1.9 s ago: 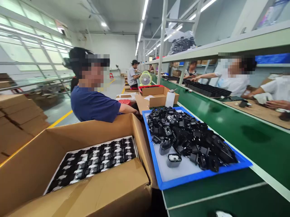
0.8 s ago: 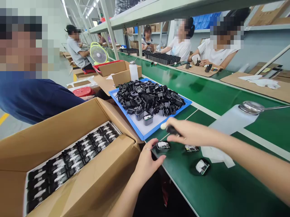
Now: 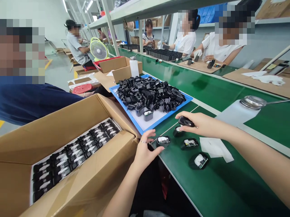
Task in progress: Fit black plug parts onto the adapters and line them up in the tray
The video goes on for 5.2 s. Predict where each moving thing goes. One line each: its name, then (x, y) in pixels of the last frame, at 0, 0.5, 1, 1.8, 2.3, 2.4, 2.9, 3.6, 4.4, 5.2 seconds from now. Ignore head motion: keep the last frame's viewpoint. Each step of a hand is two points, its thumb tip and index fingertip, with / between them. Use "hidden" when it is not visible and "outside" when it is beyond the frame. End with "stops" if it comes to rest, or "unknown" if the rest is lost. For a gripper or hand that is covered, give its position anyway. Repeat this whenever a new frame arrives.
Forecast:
black adapter body: (163, 141) (163, 141) (160, 139) (162, 139) (162, 138) (161, 138) (168, 136) (169, 123) stops
black adapter body: (179, 132) (179, 132) (179, 132) (179, 132) (179, 132) (179, 132) (179, 132) (179, 132) (177, 136) (174, 136)
black two-pin plug cap: (186, 122) (177, 126) (167, 134) (167, 134) (166, 134) (165, 134) (168, 132) (169, 120) stops
black two-pin plug cap: hidden hidden hidden hidden hidden hidden hidden (172, 103) (187, 117) (179, 133)
left hand: (160, 145)/(154, 135) (157, 151)/(153, 133) (167, 141)/(161, 127) (166, 141)/(162, 129) (166, 141)/(162, 129) (166, 141)/(164, 129) (165, 142)/(165, 138) (165, 129)/(165, 121) (177, 139)/(176, 128) (177, 139)/(173, 128)
right hand: (180, 127)/(176, 120) (172, 131)/(168, 124) (165, 136)/(165, 134) (166, 139)/(164, 133) (167, 139)/(166, 133) (167, 139)/(166, 134) (168, 139)/(170, 139) (171, 102)/(176, 99) (184, 119)/(181, 114) (181, 137)/(178, 132)

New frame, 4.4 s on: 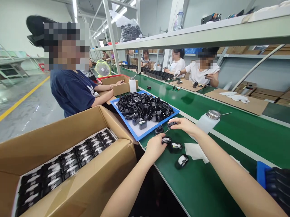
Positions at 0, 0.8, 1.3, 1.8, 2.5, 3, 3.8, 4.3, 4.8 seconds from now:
black adapter body: (166, 142) (164, 142) (165, 142) (169, 139) (161, 138) stops
black adapter body: (176, 147) (176, 147) (176, 147) (176, 147) (176, 147) (176, 148) (177, 148) (176, 149) (182, 147)
black two-pin plug cap: (172, 125) (167, 138) (167, 139) (169, 136) (161, 134) stops
black two-pin plug cap: hidden hidden hidden hidden hidden (159, 111) (181, 134) (178, 146) (183, 143)
right hand: (170, 127)/(168, 123) (169, 142)/(166, 138) (170, 143)/(168, 139) (170, 142)/(168, 140) (159, 112)/(159, 111) (157, 114)/(158, 112) (181, 133)/(180, 134) (180, 148)/(176, 142) (180, 149)/(176, 146)

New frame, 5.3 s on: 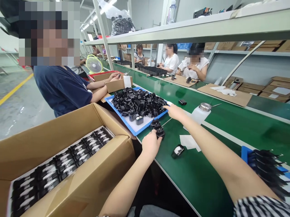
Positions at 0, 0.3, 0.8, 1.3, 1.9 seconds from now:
black two-pin plug cap: hidden (163, 106) (177, 128) (177, 145) (177, 145)
left hand: (159, 138)/(156, 134) (176, 158)/(171, 142) (175, 152)/(172, 138) (176, 150)/(176, 140) (175, 149)/(173, 145)
right hand: (171, 111)/(164, 107) (165, 108)/(162, 108) (177, 128)/(176, 126) (177, 148)/(176, 142) (180, 152)/(182, 150)

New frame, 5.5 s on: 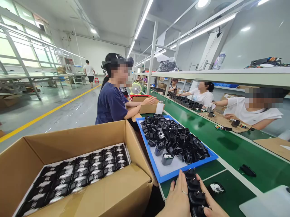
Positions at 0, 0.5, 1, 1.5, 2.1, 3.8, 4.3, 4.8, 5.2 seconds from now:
black adapter body: (189, 177) (203, 186) hidden hidden hidden hidden hidden hidden hidden
black adapter body: (193, 186) (205, 199) hidden hidden hidden hidden hidden hidden hidden
black adapter body: (197, 199) outside hidden hidden hidden hidden hidden hidden hidden
black adapter body: (200, 213) outside hidden hidden hidden hidden hidden hidden hidden
black adapter body: (217, 189) (217, 189) (217, 189) (217, 189) (217, 189) (217, 189) (199, 196) (207, 200) (195, 195)
black two-pin plug cap: (190, 173) (205, 182) hidden hidden hidden hidden hidden hidden hidden
black two-pin plug cap: (194, 183) (206, 195) hidden hidden hidden hidden hidden hidden hidden
black two-pin plug cap: (198, 195) (209, 212) hidden hidden hidden hidden hidden hidden hidden
black two-pin plug cap: (202, 210) outside hidden hidden hidden hidden hidden hidden hidden
black two-pin plug cap: hidden hidden hidden hidden hidden hidden outside (213, 198) (202, 193)
right hand: (207, 203)/(195, 174) outside/(209, 183) unknown

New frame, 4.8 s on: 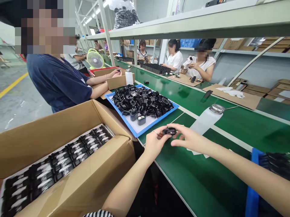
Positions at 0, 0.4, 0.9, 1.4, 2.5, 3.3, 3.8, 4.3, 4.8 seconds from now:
black adapter body: (168, 133) (162, 135) (168, 133) (168, 132) (166, 134) stops
black adapter body: (141, 120) (141, 120) (141, 120) (141, 120) (141, 120) (142, 117) (143, 119) (171, 150) (168, 152)
black two-pin plug cap: hidden hidden hidden hidden hidden (169, 121) (181, 143) (175, 142) (172, 149)
left hand: (169, 134)/(168, 127) (165, 139)/(162, 127) (168, 136)/(165, 133) (168, 137)/(163, 133) (123, 125)/(121, 119) (144, 120)/(142, 114) (143, 122)/(144, 114) (172, 156)/(170, 141) (172, 155)/(171, 143)
right hand: (171, 140)/(166, 126) (168, 133)/(165, 130) (170, 137)/(168, 132) (169, 136)/(169, 134) (169, 124)/(164, 120) (170, 120)/(169, 118) (177, 141)/(176, 142) (175, 144)/(177, 142) (176, 151)/(175, 148)

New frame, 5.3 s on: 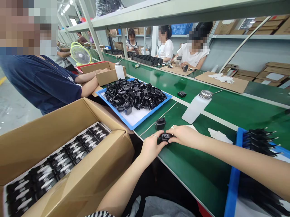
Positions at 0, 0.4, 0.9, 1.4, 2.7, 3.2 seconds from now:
black adapter body: (160, 125) (160, 125) (160, 125) (159, 123) outside outside
black adapter body: (164, 139) (167, 137) (166, 138) (163, 128) outside outside
black two-pin plug cap: (161, 122) (161, 122) (161, 122) (160, 120) outside outside
black two-pin plug cap: (166, 136) (169, 134) (168, 135) (164, 125) outside outside
left hand: (166, 142)/(163, 131) (166, 142)/(162, 137) (164, 143)/(163, 139) (132, 109)/(128, 105) (250, 210)/(259, 199) outside/(271, 207)
right hand: (169, 139)/(168, 134) (169, 141)/(167, 137) (166, 141)/(164, 137) (163, 133)/(160, 114) outside outside

